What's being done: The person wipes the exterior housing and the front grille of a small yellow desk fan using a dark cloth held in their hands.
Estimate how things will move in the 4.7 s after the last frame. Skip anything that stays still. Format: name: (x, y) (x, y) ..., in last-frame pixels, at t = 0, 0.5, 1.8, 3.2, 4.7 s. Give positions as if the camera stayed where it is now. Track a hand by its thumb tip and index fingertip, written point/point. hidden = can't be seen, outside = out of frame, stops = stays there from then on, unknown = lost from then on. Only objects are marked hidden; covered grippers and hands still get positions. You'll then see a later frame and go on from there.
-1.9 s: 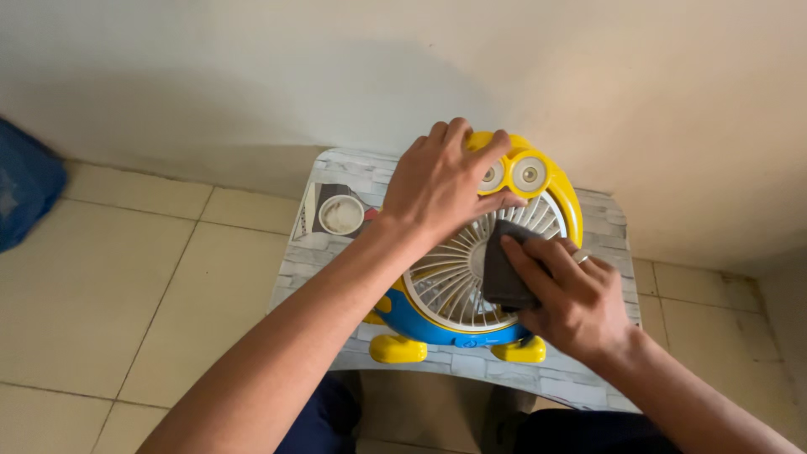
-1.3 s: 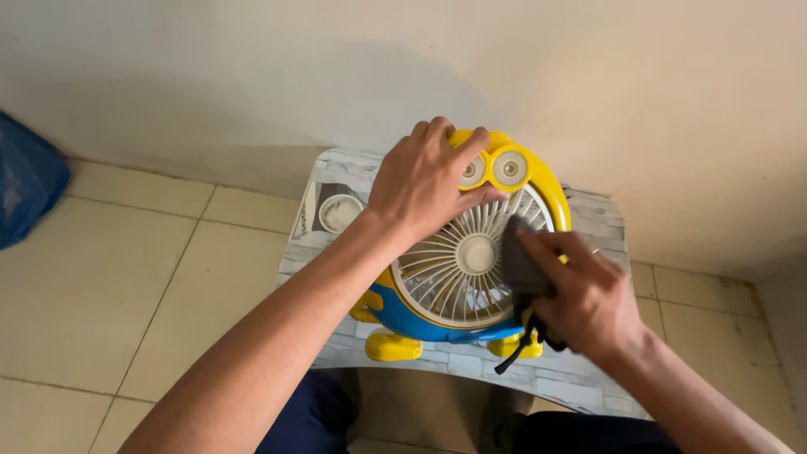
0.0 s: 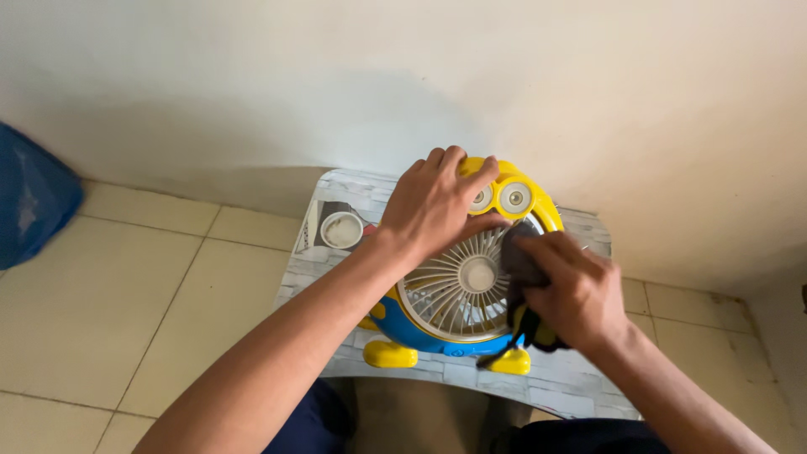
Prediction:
small yellow desk fan: (469, 265) (466, 266) (463, 240) (459, 268) (462, 273)
dark cleaning cloth: (523, 271) (503, 266) (534, 245) (509, 228) (478, 214)
left hand: (509, 224)/(493, 165) (505, 223)/(491, 164) (497, 223)/(487, 156) (513, 238)/(509, 172) (446, 167)/(446, 115)
right hand: (534, 287)/(520, 241) (522, 293)/(499, 243) (539, 257)/(534, 218) (501, 291)/(501, 203) (489, 226)/(460, 171)

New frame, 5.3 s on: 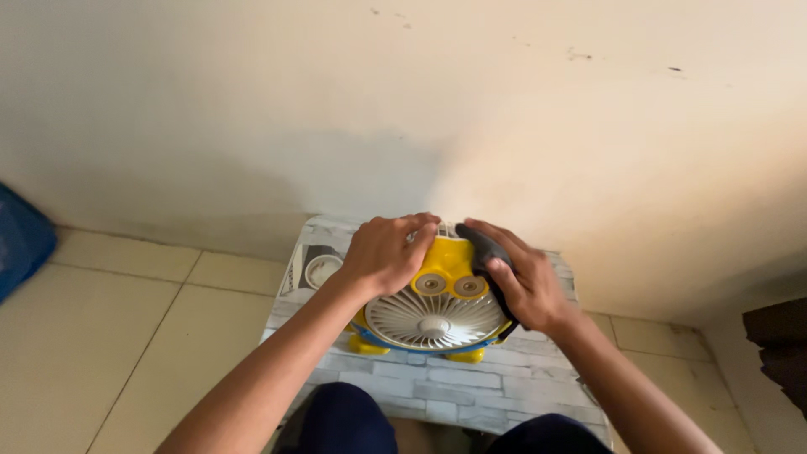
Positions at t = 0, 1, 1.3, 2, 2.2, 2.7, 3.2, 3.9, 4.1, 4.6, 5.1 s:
dark cleaning cloth: (488, 257) (447, 244) (478, 245) (516, 278) (468, 250) (458, 250) (508, 266) (522, 278) (490, 251) (421, 245) (492, 247)
left hand: (430, 227)/(436, 226) (405, 226)/(415, 236) (410, 222)/(431, 220) (417, 230)/(426, 224) (403, 232)/(420, 225) (403, 234)/(417, 221) (392, 238)/(388, 244) (402, 247)/(395, 242) (405, 250)/(398, 245) (397, 253)/(387, 241) (392, 251)/(386, 238)
right hand: (486, 258)/(471, 223) (421, 233)/(409, 215) (487, 240)/(467, 214) (530, 281)/(520, 246) (466, 240)/(448, 213) (446, 241)/(434, 211) (513, 263)/(503, 238) (533, 279)/(529, 252) (497, 248)/(482, 221) (401, 241)/(383, 225) (498, 247)/(487, 219)

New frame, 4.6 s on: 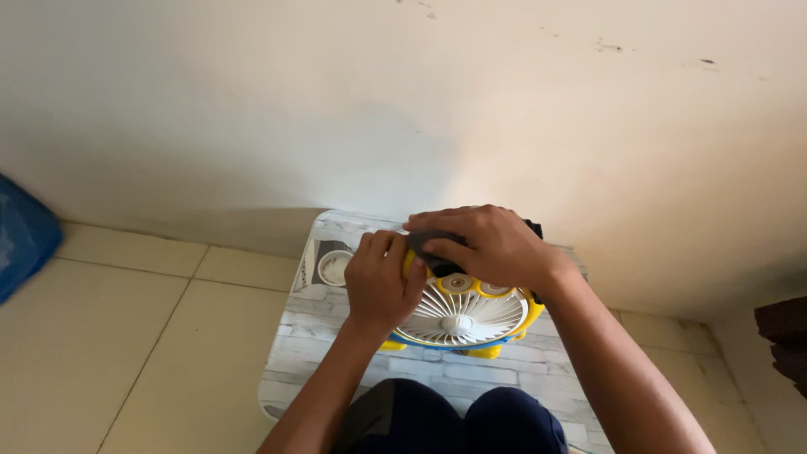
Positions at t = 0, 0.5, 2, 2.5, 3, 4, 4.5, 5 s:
dark cleaning cloth: (448, 250) (518, 252) (462, 238) (481, 259) (428, 260) (453, 256) (469, 255) (374, 277)
left hand: (420, 256)/(409, 243) (415, 254)/(409, 240) (389, 258)/(395, 244) (531, 240)/(519, 216) (416, 247)/(425, 214) (456, 235)/(462, 211) (521, 235)/(509, 218) (353, 270)/(367, 258)
right hand: (428, 246)/(408, 227) (525, 253)/(513, 223) (405, 239)/(399, 216) (544, 227)/(525, 255) (520, 242)/(503, 226) (518, 246)/(508, 228) (531, 243)/(515, 265) (529, 242)/(501, 234)

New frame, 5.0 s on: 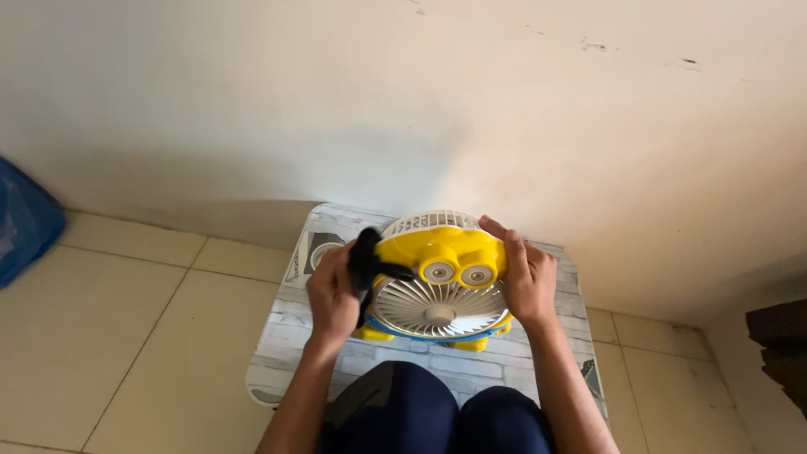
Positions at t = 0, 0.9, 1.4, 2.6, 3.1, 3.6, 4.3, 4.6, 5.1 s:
dark cleaning cloth: (364, 264) (357, 329) (343, 257) (382, 266) (372, 266) (403, 239) (448, 241) (395, 239) (446, 232)
left hand: (344, 256)/(358, 245) (343, 308)/(348, 265) (311, 243)/(329, 225) (368, 248)/(375, 234) (356, 245)/(365, 233) (497, 215)/(467, 224) (457, 219)/(449, 217) (380, 227)/(388, 223) (502, 215)/(477, 220)
right hand: (513, 230)/(488, 223) (514, 226)/(488, 220) (514, 228)/(488, 222) (517, 226)/(487, 221) (511, 231)/(489, 221) (516, 237)/(496, 229) (518, 232)/(491, 219) (500, 234)/(485, 220) (499, 260)/(497, 225)

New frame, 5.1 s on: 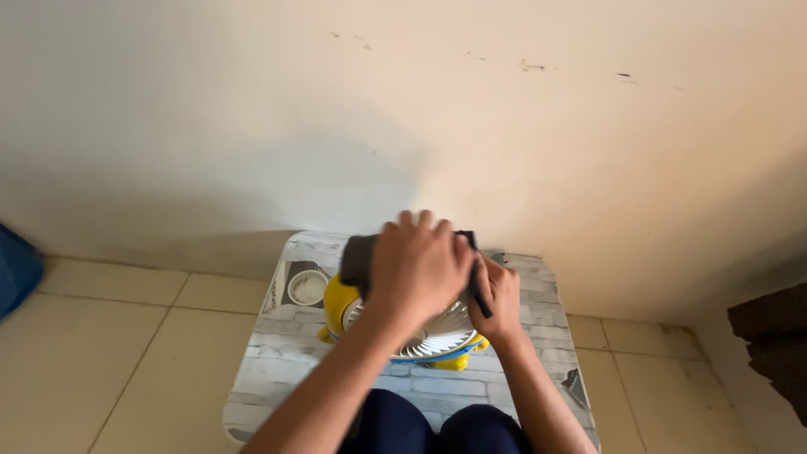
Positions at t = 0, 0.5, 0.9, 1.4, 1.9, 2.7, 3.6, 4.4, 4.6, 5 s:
dark cleaning cloth: (410, 260) (424, 264) (359, 278) (325, 299) (439, 261) (342, 288) (422, 271) (331, 307) (333, 301) (404, 266)
left hand: (461, 239)/(439, 245) (444, 245)/(426, 239) (343, 271)/(345, 256) (304, 289)/(324, 284) (471, 238)/(463, 231) (319, 285)/(337, 278) (446, 246)/(438, 247) (309, 302)/(329, 299) (310, 292)/(327, 298) (425, 236)/(420, 236)
right hand: (468, 281)/(462, 248) (483, 255)/(470, 258) (474, 257)/(467, 260) (472, 258)/(466, 258) (463, 274)/(465, 265) (482, 259)/(469, 263) (479, 259)/(471, 262) (484, 261)/(470, 263) (486, 260)/(473, 265) (482, 262)/(476, 268)

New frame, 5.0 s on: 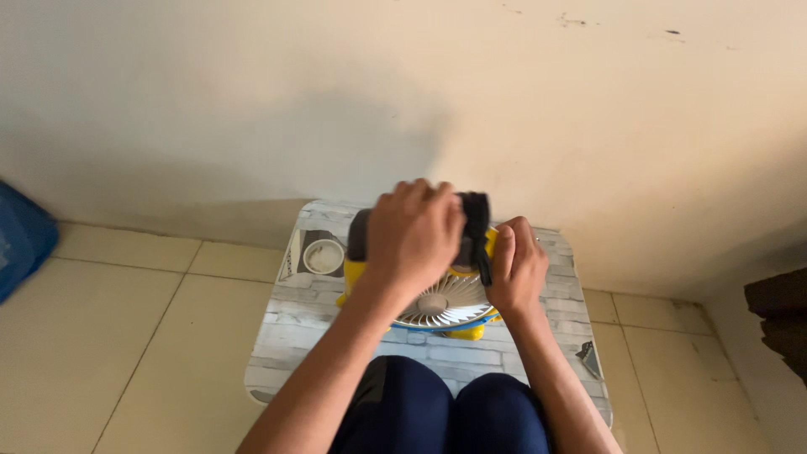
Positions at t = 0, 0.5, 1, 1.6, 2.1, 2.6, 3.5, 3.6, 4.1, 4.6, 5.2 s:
dark cleaning cloth: (429, 231) (442, 234) (443, 240) (344, 273) (381, 231) (446, 239) (356, 253) (351, 260) (346, 290) (319, 222) (451, 236)
left hand: (452, 200)/(446, 200) (460, 207)/(449, 207) (449, 247)/(449, 205) (328, 270)/(343, 267) (361, 217)/(368, 227) (471, 222)/(460, 210) (336, 254)/(352, 244) (332, 263)/(351, 252) (329, 293)/(343, 275) (303, 211)/(319, 192) (466, 217)/(449, 217)

